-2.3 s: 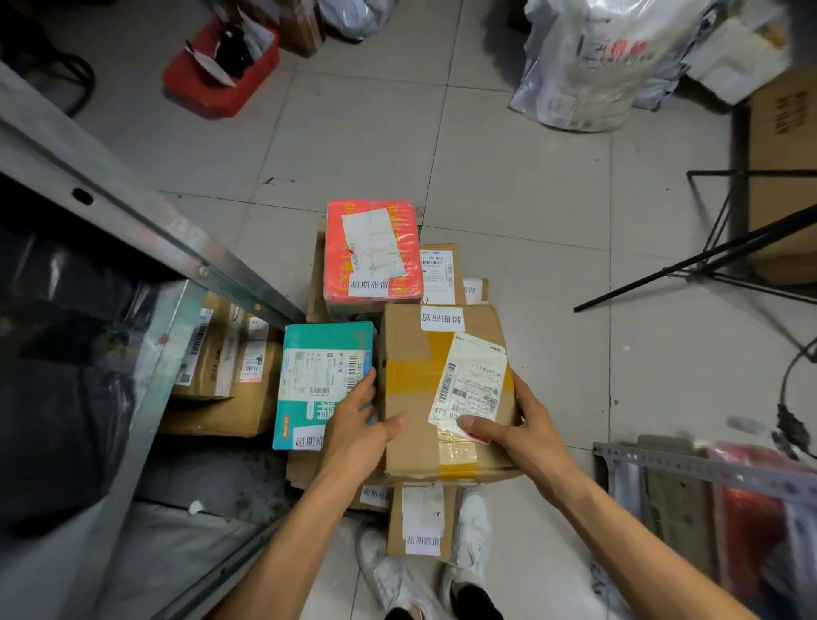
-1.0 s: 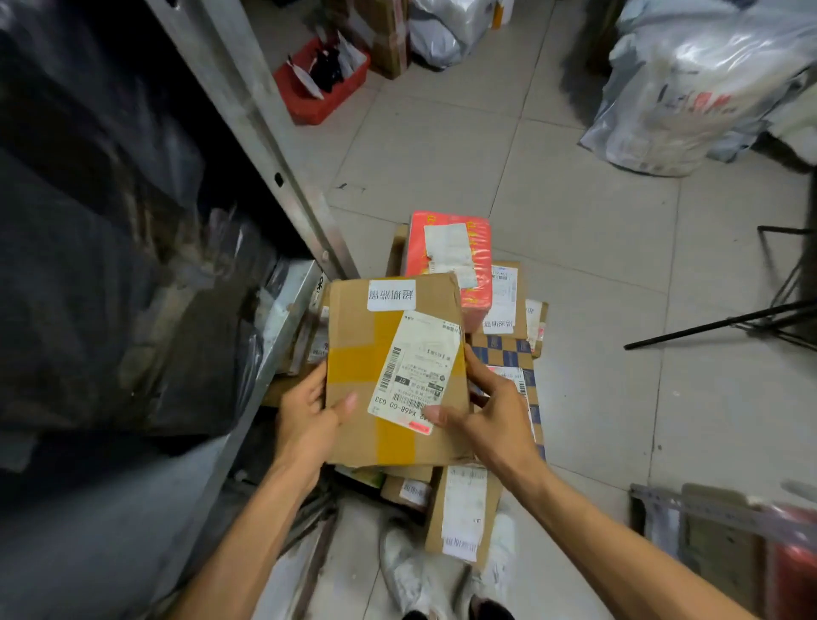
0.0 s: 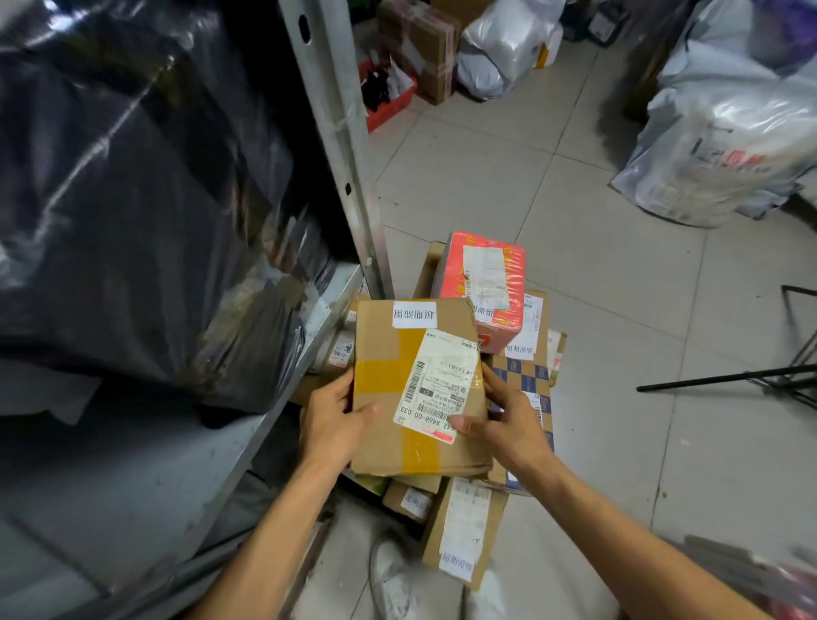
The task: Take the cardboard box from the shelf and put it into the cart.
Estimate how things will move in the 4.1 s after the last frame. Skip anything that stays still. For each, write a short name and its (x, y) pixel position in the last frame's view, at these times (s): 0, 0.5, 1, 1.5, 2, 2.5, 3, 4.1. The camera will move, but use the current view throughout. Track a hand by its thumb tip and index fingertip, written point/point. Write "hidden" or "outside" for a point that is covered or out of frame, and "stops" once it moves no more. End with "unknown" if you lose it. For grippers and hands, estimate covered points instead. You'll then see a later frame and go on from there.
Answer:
cardboard box with yellow tape: (419, 386) (451, 406) (461, 412) (484, 412) (493, 412) (503, 417) (537, 401) (468, 311)
left hand: (380, 407)/(369, 365) (402, 420)/(367, 371) (414, 422)/(387, 377) (440, 421)/(411, 382) (467, 430)/(430, 384) (477, 447)/(452, 393) (500, 419)/(497, 391) (436, 316)/(427, 278)
right hand: (452, 422)/(469, 362) (472, 435)/(491, 393) (484, 441)/(503, 400) (496, 440)/(520, 402) (502, 438)/(536, 401) (516, 451)/(547, 418) (542, 430)/(577, 407) (476, 328)/(523, 309)

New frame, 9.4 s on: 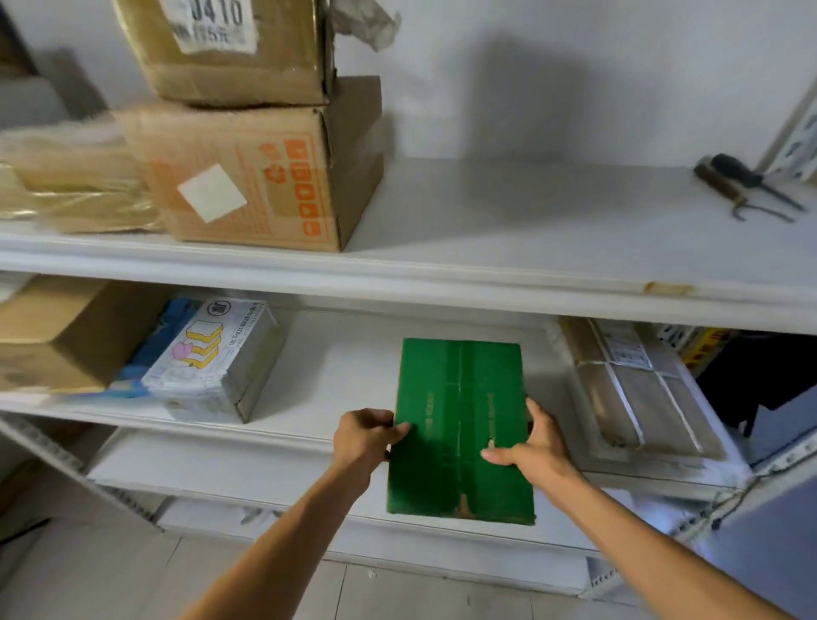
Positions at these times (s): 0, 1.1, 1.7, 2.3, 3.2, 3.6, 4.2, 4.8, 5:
green cardboard box: (461, 428) (460, 445) (466, 426) (429, 416) (434, 394) (387, 400) (348, 358) (336, 360) (336, 360)
left hand: (407, 433)/(402, 429) (402, 434)/(391, 400) (386, 412)/(398, 383) (373, 429)/(375, 393) (347, 400)/(361, 396) (308, 412)/(307, 384) (284, 390)/(285, 355) (417, 391)/(424, 366) (532, 418)/(536, 396)
right hand: (481, 457)/(525, 398) (508, 453)/(533, 416) (516, 436)/(525, 411) (501, 435)/(502, 382) (490, 414)/(501, 375) (409, 407)/(431, 396) (362, 396)/(377, 375) (468, 417)/(505, 394) (612, 449)/(647, 435)

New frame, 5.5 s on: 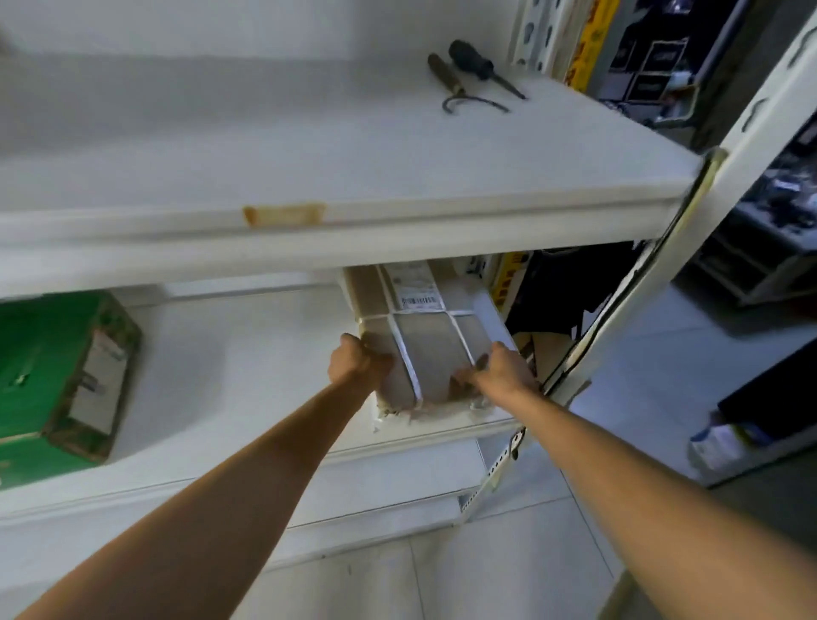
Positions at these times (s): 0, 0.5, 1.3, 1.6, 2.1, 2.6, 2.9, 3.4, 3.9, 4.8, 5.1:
flat cardboard box with white straps: (419, 335) (415, 335) (285, 515) outside outside hidden hidden hidden hidden hidden hidden
left hand: (390, 359)/(362, 351) (373, 372)/(354, 360) outside/(121, 600) outside outside unknown
right hand: (453, 369)/(485, 356) (460, 381)/(490, 348) outside/(350, 550) outside outside unknown

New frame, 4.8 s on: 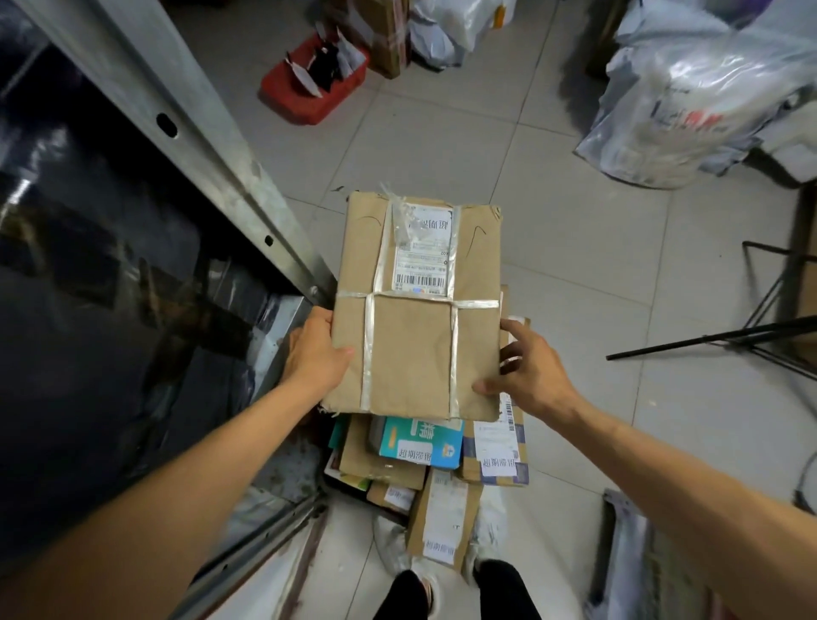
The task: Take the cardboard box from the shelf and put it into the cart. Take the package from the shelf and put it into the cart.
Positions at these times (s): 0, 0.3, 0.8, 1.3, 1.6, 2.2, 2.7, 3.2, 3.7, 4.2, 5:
left hand: (350, 344)/(339, 320) (364, 364)/(342, 320) (397, 475)/(335, 311) unknown
right hand: (477, 386)/(489, 324) (490, 389)/(512, 323) (647, 452)/(619, 259) unknown

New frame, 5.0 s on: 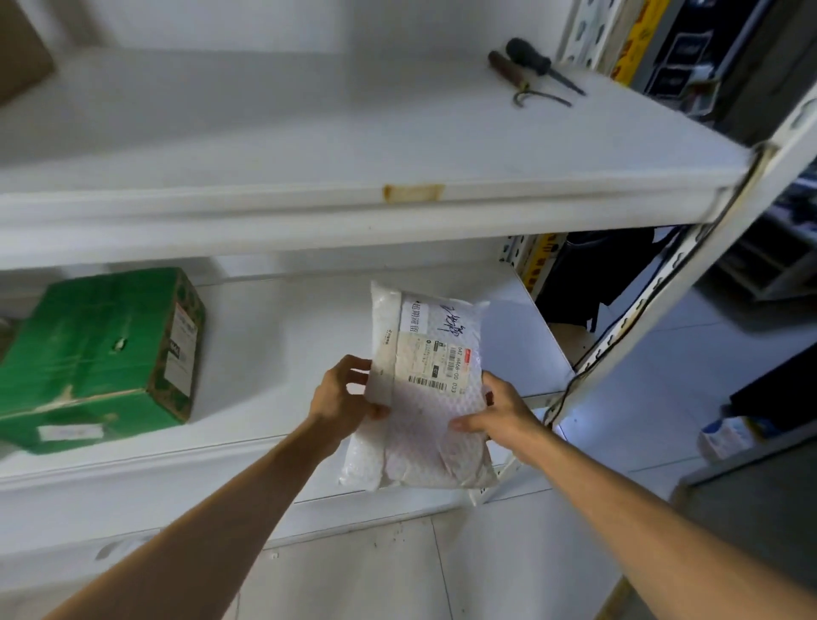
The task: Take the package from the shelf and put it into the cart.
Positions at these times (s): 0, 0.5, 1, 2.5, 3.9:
white bubble mailer package: (421, 387) (427, 465) outside hidden hidden
left hand: (383, 416)/(376, 372) (360, 472)/(386, 415) outside unknown
right hand: (448, 428)/(457, 387) (455, 523)/(485, 465) outside unknown

